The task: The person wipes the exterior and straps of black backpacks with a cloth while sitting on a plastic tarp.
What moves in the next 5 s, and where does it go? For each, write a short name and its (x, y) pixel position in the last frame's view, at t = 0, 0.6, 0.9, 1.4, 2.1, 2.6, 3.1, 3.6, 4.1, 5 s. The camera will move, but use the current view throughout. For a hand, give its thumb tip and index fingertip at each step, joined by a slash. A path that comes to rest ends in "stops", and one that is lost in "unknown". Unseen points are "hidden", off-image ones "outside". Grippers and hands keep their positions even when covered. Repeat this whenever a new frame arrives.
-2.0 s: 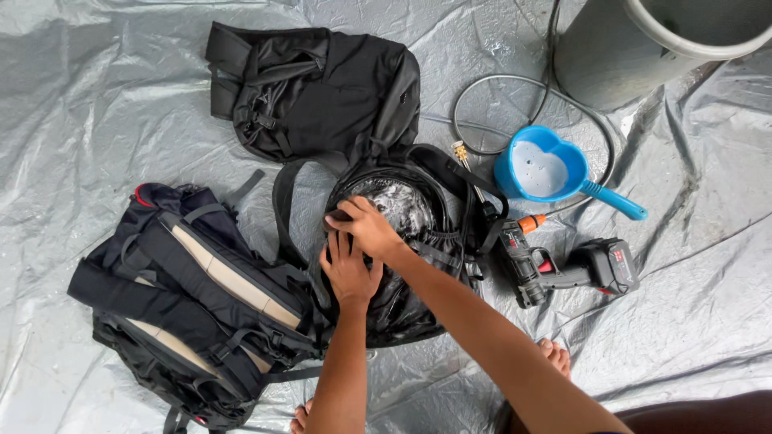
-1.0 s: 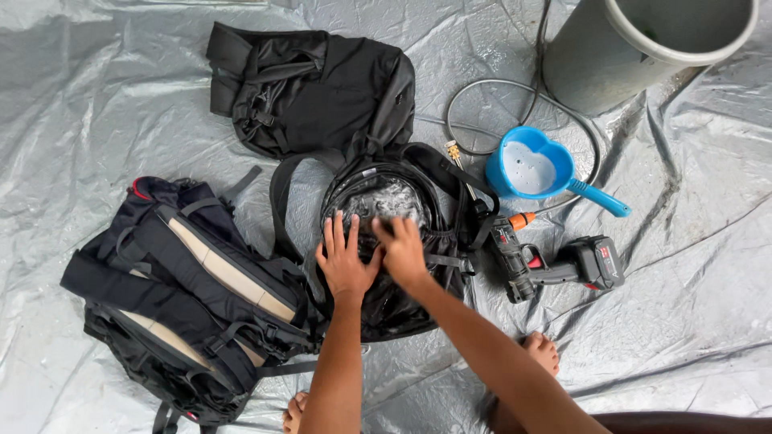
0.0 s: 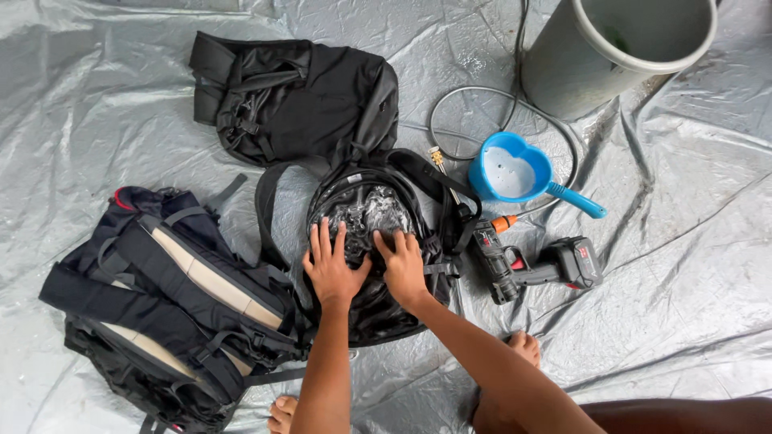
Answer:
brown scrub brush: (386, 241) (377, 236) (385, 200) (390, 207) (387, 223) (376, 213) (371, 211) (355, 217) (346, 231) (371, 224)
left hand: (366, 257)/(342, 223) (367, 260)/(345, 221) (368, 262)/(346, 222) (367, 266)/(347, 225) (382, 274)/(362, 247) (384, 276)/(363, 247) (387, 275)/(366, 245) (386, 275)/(362, 248) (385, 276)/(362, 252) (386, 272)/(362, 242)
right hand: (390, 260)/(376, 235) (379, 248)/(366, 226) (384, 219)/(374, 199) (388, 222)/(379, 204) (395, 238)/(383, 223) (385, 235)/(370, 212) (370, 221)/(362, 212) (354, 236)/(352, 218) (349, 242)/(339, 234) (376, 241)/(364, 223)

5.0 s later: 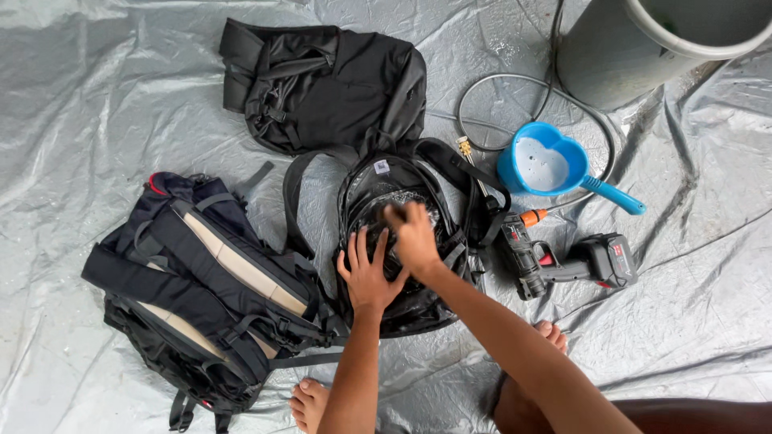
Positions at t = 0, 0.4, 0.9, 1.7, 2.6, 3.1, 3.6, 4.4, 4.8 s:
brown scrub brush: (394, 213) (429, 181) (393, 186) (421, 210) (390, 187) (423, 222) (423, 215) (419, 207) (414, 202)
left hand: (409, 262)/(386, 232) (388, 243)/(362, 231) (410, 239)/(380, 204) (401, 227)/(381, 195) (403, 241)/(384, 196) (395, 236)/(386, 192) (408, 241)/(386, 195) (410, 232)/(387, 195) (401, 234)/(387, 194)
right hand: (400, 231)/(388, 212) (427, 195)/(434, 174) (390, 200)/(382, 180) (410, 244)/(415, 208) (388, 212)/(382, 188) (413, 244)/(416, 215) (416, 241)/(418, 212) (414, 218)/(411, 197) (405, 240)/(408, 202)

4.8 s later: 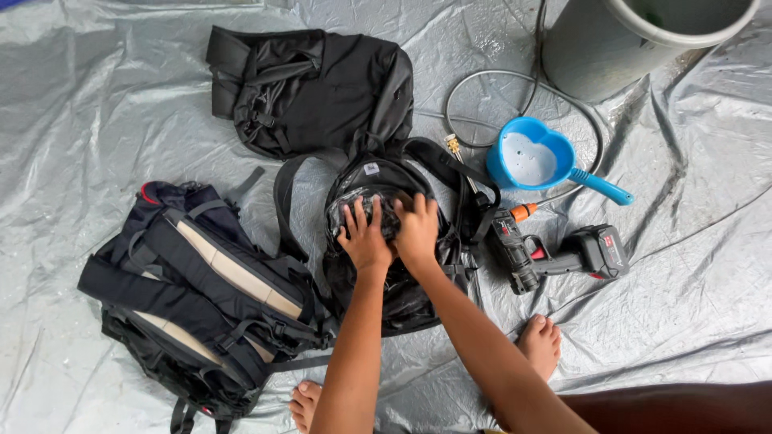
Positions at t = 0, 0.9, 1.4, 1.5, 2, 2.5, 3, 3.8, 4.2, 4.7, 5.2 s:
brown scrub brush: (404, 204) (408, 221) (416, 231) (414, 229) (414, 228) (384, 192) (377, 183) (370, 190) (396, 203) (416, 223) (404, 212)
right hand: (397, 242)/(398, 204) (407, 242)/(402, 218) (418, 261)/(413, 235) (416, 256)/(413, 234) (416, 251)/(415, 232) (392, 216)/(388, 198) (378, 200)/(378, 185) (376, 204)/(369, 195) (398, 231)/(398, 207) (417, 249)/(418, 232) (401, 238)/(403, 217)

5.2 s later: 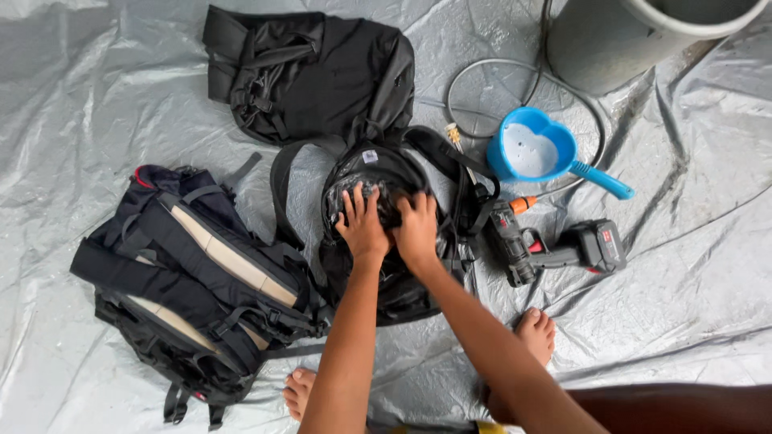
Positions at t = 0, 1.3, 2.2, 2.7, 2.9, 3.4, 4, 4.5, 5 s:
brown scrub brush: (401, 203) (421, 191) (410, 208) (415, 190) (489, 149) (514, 140) (482, 135) (384, 211) (381, 192)
left hand: (384, 226)/(374, 189) (387, 230)/(369, 214) (383, 218)/(369, 206) (404, 202)/(392, 190) (457, 188)/(455, 152) (507, 197)/(507, 166) (400, 208)/(393, 190) (390, 262)/(372, 211) (392, 259)/(373, 206)
right hand: (398, 229)/(400, 208) (418, 205)/(424, 184) (413, 223)/(414, 208) (414, 203)/(417, 181) (479, 161)/(496, 139) (520, 160)/(520, 135) (468, 148)/(492, 117) (374, 214)/(375, 189) (371, 199)/(371, 172)

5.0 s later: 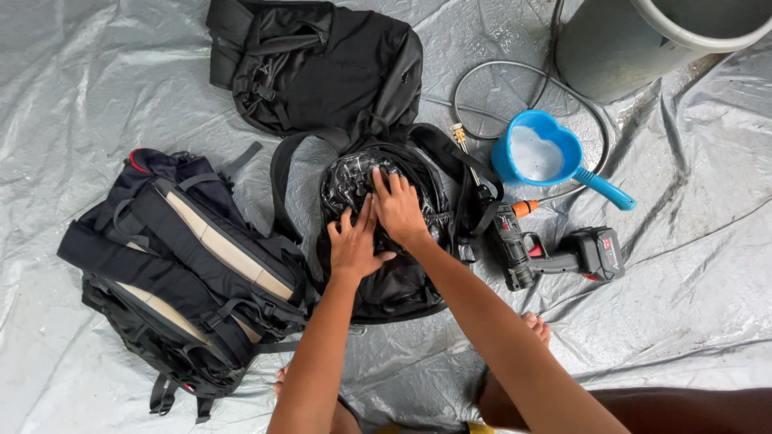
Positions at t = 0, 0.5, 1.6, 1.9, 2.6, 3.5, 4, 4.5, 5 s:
brown scrub brush: (384, 189) (392, 195) (394, 214) (389, 227) (392, 191) (397, 232) (389, 214) (387, 194) (397, 210)
left hand: (392, 257)/(375, 202) (388, 255)/(377, 202) (384, 258)/(379, 203) (381, 253)/(378, 202) (399, 260)/(381, 209) (377, 267)/(379, 201) stops
right hand: (373, 196)/(374, 168) (380, 198)/(385, 172) (383, 217)/(389, 191) (384, 236)/(385, 213) (380, 199)/(388, 173) (387, 239)/(391, 216) (381, 219)/(386, 193) (376, 199)/(383, 174) (388, 216)/(395, 189)

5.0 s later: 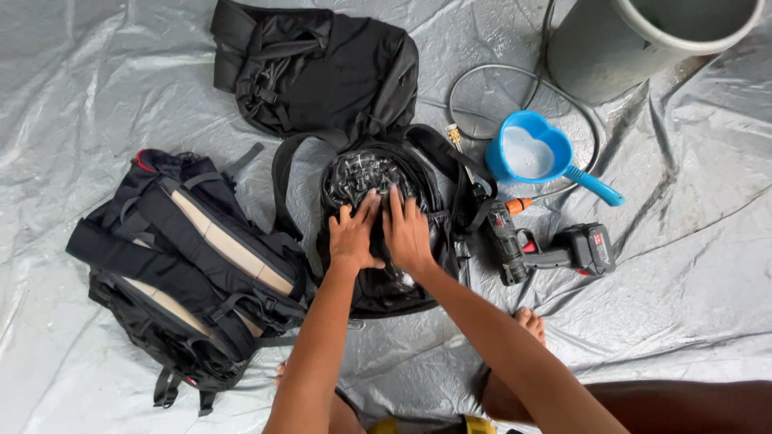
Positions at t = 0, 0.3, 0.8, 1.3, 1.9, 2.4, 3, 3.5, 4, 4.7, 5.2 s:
brown scrub brush: (394, 207) (390, 222) (381, 191) (383, 178) (385, 180) (388, 213) (389, 221) (387, 242) (385, 224) (388, 244) (385, 215)
right hand: (386, 213)/(393, 187) (382, 230)/(387, 203) (374, 201)/(381, 174) (374, 187)/(381, 160) (373, 188)/(380, 162) (380, 219)/(391, 195) (379, 231)/(389, 207) (381, 253)/(383, 228) (379, 235)/(383, 209) (382, 256)/(384, 229) (375, 228)/(384, 202)

